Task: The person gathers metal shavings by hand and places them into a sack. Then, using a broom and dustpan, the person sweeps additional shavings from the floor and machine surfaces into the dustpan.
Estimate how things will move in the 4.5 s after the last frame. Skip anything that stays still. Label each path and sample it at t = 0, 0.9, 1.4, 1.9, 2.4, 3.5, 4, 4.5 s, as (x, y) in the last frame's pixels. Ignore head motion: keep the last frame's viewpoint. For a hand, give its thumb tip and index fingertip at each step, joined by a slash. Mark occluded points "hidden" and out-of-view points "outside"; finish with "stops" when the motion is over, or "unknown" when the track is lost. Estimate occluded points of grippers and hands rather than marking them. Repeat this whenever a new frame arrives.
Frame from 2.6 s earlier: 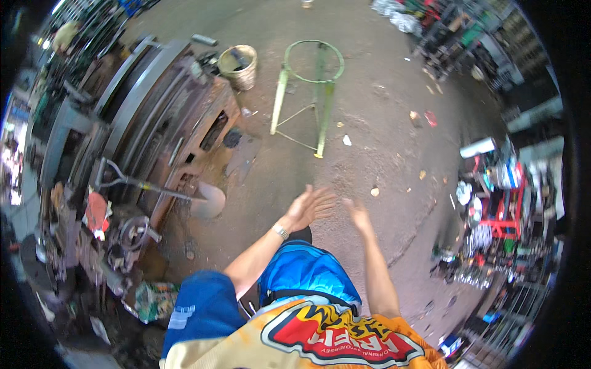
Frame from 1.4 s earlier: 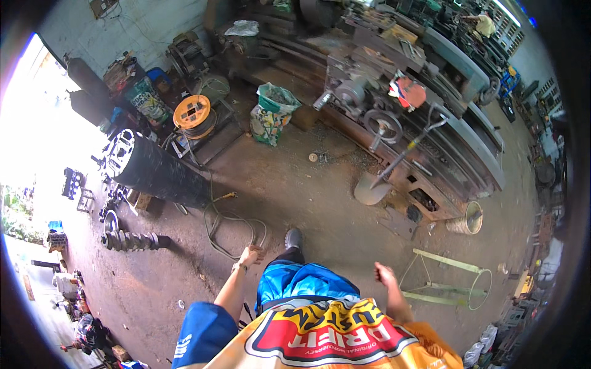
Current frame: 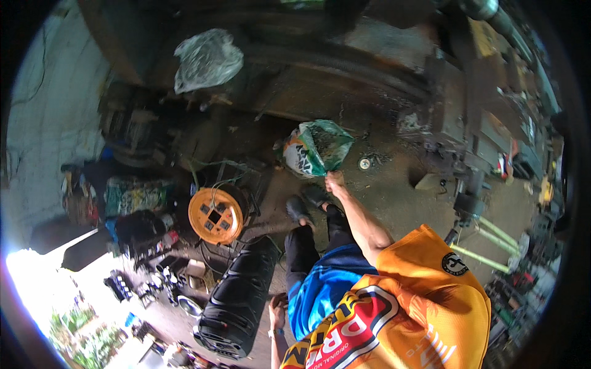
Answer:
green printed plastic sack of metal shavings: (317, 149) (371, 235) (401, 320) (417, 343) (444, 358) (529, 280) (552, 212) (560, 159)
left hand: (283, 299)/(285, 294) (355, 216)/(346, 219) (401, 302)/(394, 302) (418, 331)/(418, 328) (446, 350)/(445, 348) (529, 279)/(527, 277) (552, 215)/(549, 213) (559, 160)/(556, 160)
right hand: (326, 172)/(328, 179) (368, 275)/(361, 280) (384, 340)/(380, 341) (400, 365)/(400, 363) outside (527, 298)/(527, 295) (555, 226)/(555, 222) (566, 172)/(565, 170)

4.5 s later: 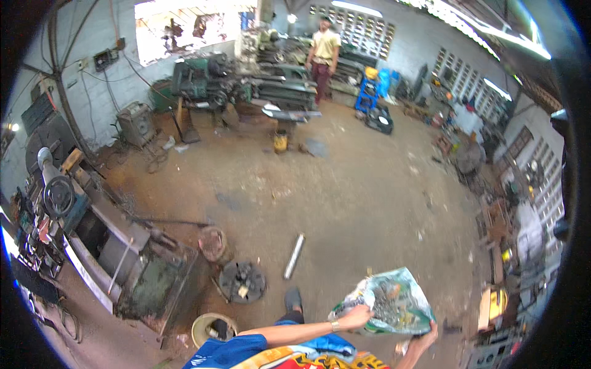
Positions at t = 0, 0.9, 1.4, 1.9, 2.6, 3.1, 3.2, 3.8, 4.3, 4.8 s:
green printed plastic sack of metal shavings: (390, 304) (321, 163) (255, 120) (196, 133) (170, 130) (179, 122) (182, 120) (207, 126) (208, 129) (202, 119)
left hand: (372, 312)/(364, 315) (301, 152)/(300, 161) (241, 122)/(242, 129) (183, 122)/(185, 126) (159, 118)/(162, 120) (166, 113)/(167, 116) (168, 109)/(168, 113) (191, 114)/(191, 118) (184, 108)/(181, 109) (175, 121)/(174, 123)
right hand: (433, 320)/(429, 316) (347, 138)/(344, 141) (264, 93)/(264, 96) (207, 102)/(207, 104) (177, 101)/(182, 102) (185, 98)/(188, 99) (189, 98)/(191, 99) (208, 109)/(210, 111) (211, 114)/(212, 114) (202, 103)/(206, 102)

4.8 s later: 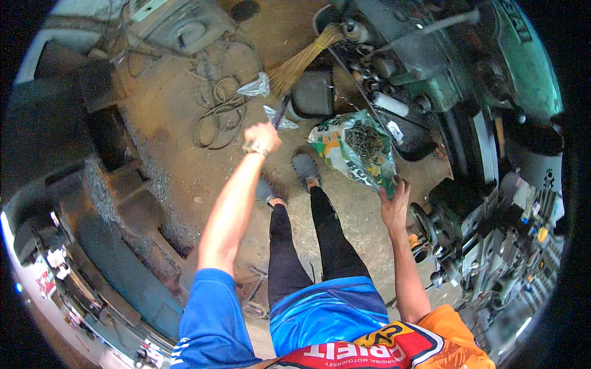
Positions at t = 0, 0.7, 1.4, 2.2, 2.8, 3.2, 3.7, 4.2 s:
dark long-handled dustpan: (308, 95) (302, 102) (256, 142) (310, 276) (296, 261) (271, 263) (264, 271) (287, 270)
stick broom with yellow band: (305, 58) (303, 65) (264, 89) (258, 243) (230, 224) (209, 214) (213, 241) (208, 260)
left hand: (271, 135)/(266, 136) (288, 181)/(292, 185) (302, 282)/(299, 280) (360, 333)/(359, 330) (338, 334)/(339, 329) (285, 329)/(286, 323) (267, 334)/(267, 326) (283, 331)/(285, 328)
right hand: (381, 187)/(394, 178) (347, 43)/(334, 32) (330, 98)/(334, 89) (267, 246)/(256, 239) (236, 228)/(235, 218) (201, 209)/(200, 201) (214, 242)/(210, 233) (215, 273)/(208, 261)

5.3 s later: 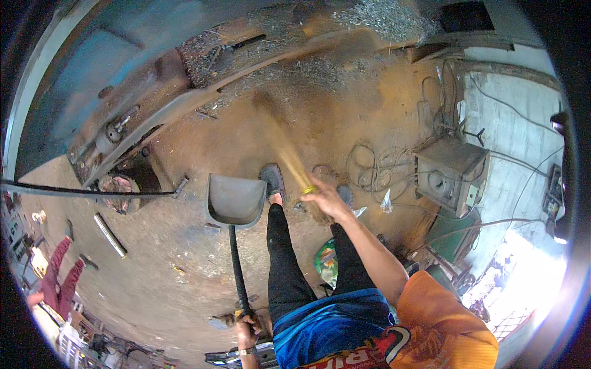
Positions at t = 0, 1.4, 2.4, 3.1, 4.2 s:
dark long-handled dustpan: (235, 205) (317, 150) (346, 132) (338, 135) (309, 149)
stick broom with yellow band: (289, 157) (407, 148) (401, 125) (415, 123) (393, 118)
left hand: (251, 319)/(251, 318) (315, 263)/(298, 245) (348, 237)/(338, 226) (352, 241)/(332, 225) (331, 256)/(312, 244)
right hand: (301, 194)/(307, 168) (414, 190)/(411, 181) (406, 151)/(402, 146) (430, 152)/(424, 143) (391, 145)/(387, 147)

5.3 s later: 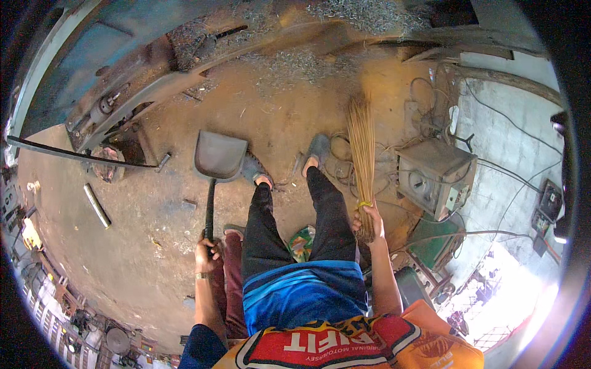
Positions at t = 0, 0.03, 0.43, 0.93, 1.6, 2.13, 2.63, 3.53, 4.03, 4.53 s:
dark long-handled dustpan: (219, 160) (217, 160) (205, 173) (216, 182) (193, 214) (206, 201) (210, 199) (212, 200) (216, 198) (211, 192)
stick broom with yellow band: (362, 161) (362, 163) (350, 192) (293, 166) (263, 168) (259, 177) (201, 191) (187, 202) (188, 202) (237, 155)
left hand: (213, 243)/(208, 227) (211, 244)/(206, 228) (210, 257)/(207, 242) (221, 258)/(215, 247) (251, 240)/(244, 230) (273, 230)/(271, 231) (273, 229)/(271, 229) (271, 235)/(270, 235) stops
right hand: (367, 206)/(363, 202) (367, 207)/(363, 203) (354, 209)/(350, 212) (307, 167)/(302, 171) (295, 191)/(298, 187) (296, 209)/(295, 188) (229, 202)/(212, 187) (204, 210)/(200, 193) (211, 216)/(205, 195) (249, 175)/(255, 151)

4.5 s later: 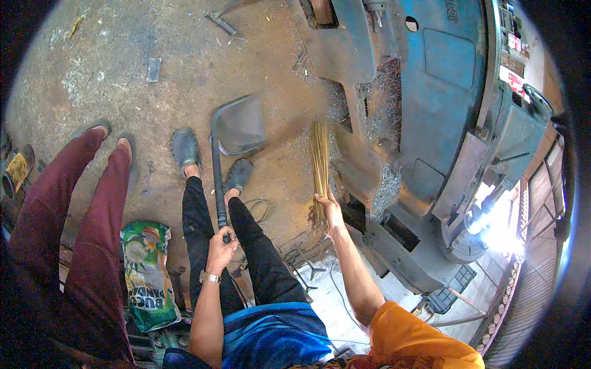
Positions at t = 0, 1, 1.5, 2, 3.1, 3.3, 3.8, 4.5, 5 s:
dark long-handled dustpan: (236, 129) (235, 133) (226, 136) (223, 138) (220, 134) (219, 133) (242, 122) (236, 126) (231, 129)
stick broom with yellow band: (319, 169) (284, 144) (247, 123) (242, 143) (235, 137) (235, 136) (224, 132) (282, 102) (276, 136)
left hand: (235, 243)/(232, 241) (237, 244)/(235, 240) (237, 244)/(235, 240) (238, 243)/(235, 238) (241, 239)/(239, 235) (242, 240)/(239, 236) (243, 238)/(240, 235) (244, 239)/(241, 234) (248, 233)/(246, 228)
right hand: (316, 195)/(325, 185) (279, 173)/(290, 156) (245, 160)/(260, 138) (238, 179)/(253, 157) (235, 174)/(249, 152) (234, 174)/(249, 153) (229, 170)/(241, 143) (283, 124)/(287, 113) (284, 163)/(278, 167)

